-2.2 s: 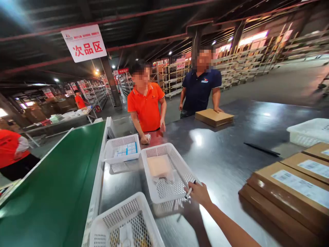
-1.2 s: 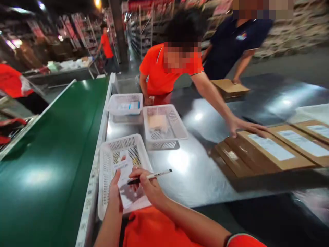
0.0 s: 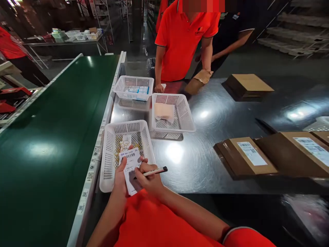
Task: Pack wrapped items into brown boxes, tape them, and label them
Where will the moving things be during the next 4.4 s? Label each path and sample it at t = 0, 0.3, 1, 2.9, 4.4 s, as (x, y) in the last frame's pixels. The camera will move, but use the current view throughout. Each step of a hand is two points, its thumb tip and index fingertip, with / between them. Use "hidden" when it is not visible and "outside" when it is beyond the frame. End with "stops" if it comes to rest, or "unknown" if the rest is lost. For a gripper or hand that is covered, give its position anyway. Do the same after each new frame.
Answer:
black and white pen: (151, 172) (150, 171) (150, 170) (139, 163) (137, 172)
right hand: (137, 168)/(146, 177) (136, 169)/(146, 177) (137, 168)/(146, 175) (142, 163)/(140, 164) (136, 171)/(135, 171)

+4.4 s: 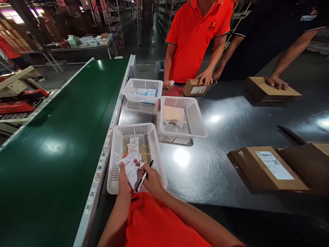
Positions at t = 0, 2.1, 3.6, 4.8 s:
black and white pen: (144, 176) (169, 168) (154, 177) (154, 176)
left hand: (124, 161)/(126, 153) (129, 159)/(131, 149) (134, 160)/(137, 152) (134, 162)/(137, 154)
right hand: (143, 175)/(143, 175) (159, 161)/(144, 155) (139, 174)/(148, 182) (139, 173)/(150, 181)

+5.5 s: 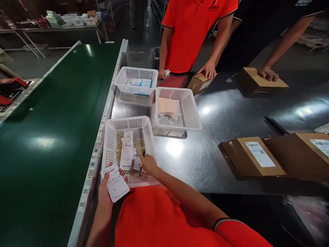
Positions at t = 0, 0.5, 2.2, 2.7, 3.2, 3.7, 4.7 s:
black and white pen: (142, 163) (155, 159) (143, 170) (152, 169) (149, 176) (148, 173) (149, 173)
stack of white barcode slips: (115, 183) hidden hidden (131, 173) stops
right hand: (143, 162)/(141, 158) (148, 160)/(153, 157) (135, 174)/(137, 172) (133, 172)/(137, 179) (134, 171)/(145, 180) stops

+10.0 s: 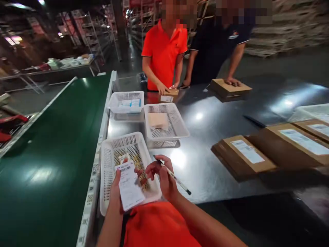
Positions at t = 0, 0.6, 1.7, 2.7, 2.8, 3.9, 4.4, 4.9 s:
black and white pen: (172, 175) hidden (152, 178) (150, 178) (150, 178) (148, 172) (143, 169) (138, 166)
stack of white barcode slips: (129, 185) (133, 191) (135, 195) (135, 194) (135, 194) (109, 212) (113, 200) (118, 189)
left hand: (121, 170)/(126, 161) (122, 176)/(126, 166) (124, 178)/(128, 169) (124, 177)/(128, 169) (124, 177)/(128, 169) (107, 197)/(106, 188) unknown

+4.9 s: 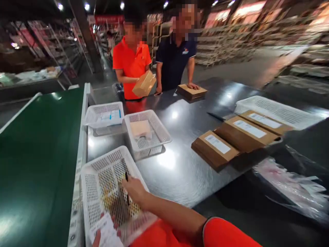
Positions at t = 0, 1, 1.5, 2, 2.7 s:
black and white pen: (127, 189) (206, 171) (167, 178) (143, 198) (144, 212)
stack of white barcode slips: (106, 233) hidden hidden hidden outside
white barcode slip: hidden hidden hidden (122, 200) (127, 208)
right hand: (127, 193)/(123, 190) (208, 154)/(207, 155) (163, 171)/(166, 176) (129, 199)/(130, 197) (131, 209)/(135, 205)

